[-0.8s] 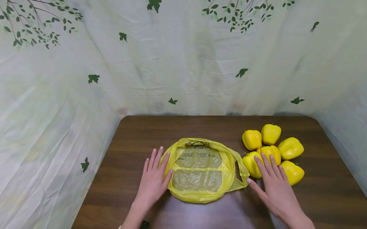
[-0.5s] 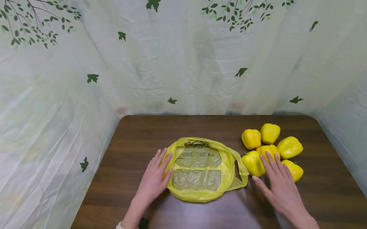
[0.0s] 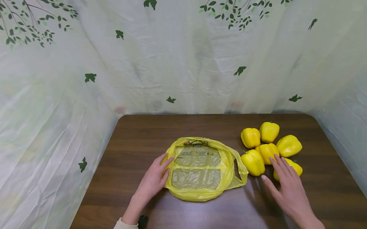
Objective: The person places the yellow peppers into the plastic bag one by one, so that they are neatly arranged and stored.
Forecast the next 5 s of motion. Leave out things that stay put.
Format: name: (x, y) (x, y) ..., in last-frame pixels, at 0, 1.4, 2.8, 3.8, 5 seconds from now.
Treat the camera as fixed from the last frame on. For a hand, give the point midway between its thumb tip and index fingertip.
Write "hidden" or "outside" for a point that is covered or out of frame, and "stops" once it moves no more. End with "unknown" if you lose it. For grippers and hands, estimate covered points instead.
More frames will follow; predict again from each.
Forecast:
yellow bell pepper: (290, 170) (286, 170) (288, 170) (267, 160) (241, 160)
right hand: (260, 167) (285, 164) (289, 167) (263, 158) (237, 158)

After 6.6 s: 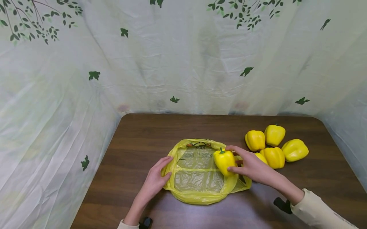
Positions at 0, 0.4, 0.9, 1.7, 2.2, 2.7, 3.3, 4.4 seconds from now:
yellow bell pepper: (225, 162) (219, 162) (215, 164) (205, 162) (201, 160) (198, 158) (193, 156) (189, 154)
right hand: (220, 159) (214, 158) (209, 159) (198, 157) (195, 154) (192, 152) (188, 151) (186, 149)

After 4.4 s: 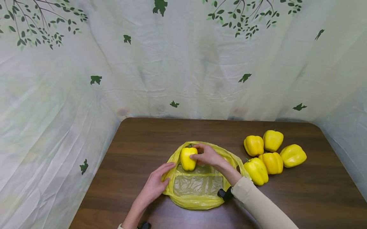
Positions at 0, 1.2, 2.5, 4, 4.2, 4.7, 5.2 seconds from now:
right hand: (186, 153) (192, 153) (217, 159) (252, 166) stops

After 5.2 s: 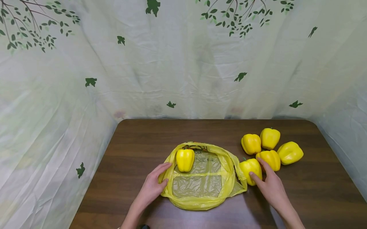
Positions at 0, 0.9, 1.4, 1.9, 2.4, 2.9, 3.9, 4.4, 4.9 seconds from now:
yellow bell pepper: (251, 172) (250, 175) (253, 175) (256, 173) (253, 169) (244, 165) (226, 163) (219, 160) (214, 160)
right hand: (248, 164) (247, 168) (249, 169) (253, 166) (251, 161) (240, 159) (221, 159) (215, 157) (210, 156)

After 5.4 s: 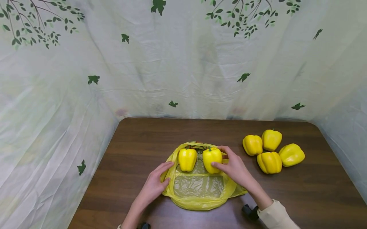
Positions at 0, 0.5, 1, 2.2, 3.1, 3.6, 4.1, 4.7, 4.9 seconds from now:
yellow bell pepper: (213, 160) (209, 159) (207, 160) stops
right hand: (209, 156) (206, 153) (204, 153) (204, 153) (209, 156) (217, 157) (232, 154) (254, 157) (259, 157)

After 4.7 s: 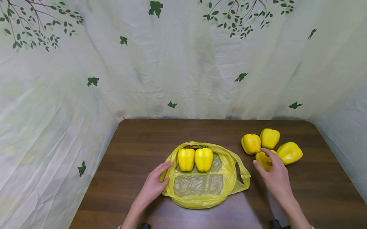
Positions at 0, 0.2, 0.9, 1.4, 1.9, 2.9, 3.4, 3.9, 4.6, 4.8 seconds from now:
yellow bell pepper: (267, 160) (267, 160) (267, 160) (267, 161) (267, 162) (263, 162) (259, 161) (252, 158) (240, 161) (237, 161)
right hand: (252, 155) (257, 156) (264, 154) (264, 155) (264, 156) (260, 157) (257, 155) (251, 153) (238, 156) (235, 156)

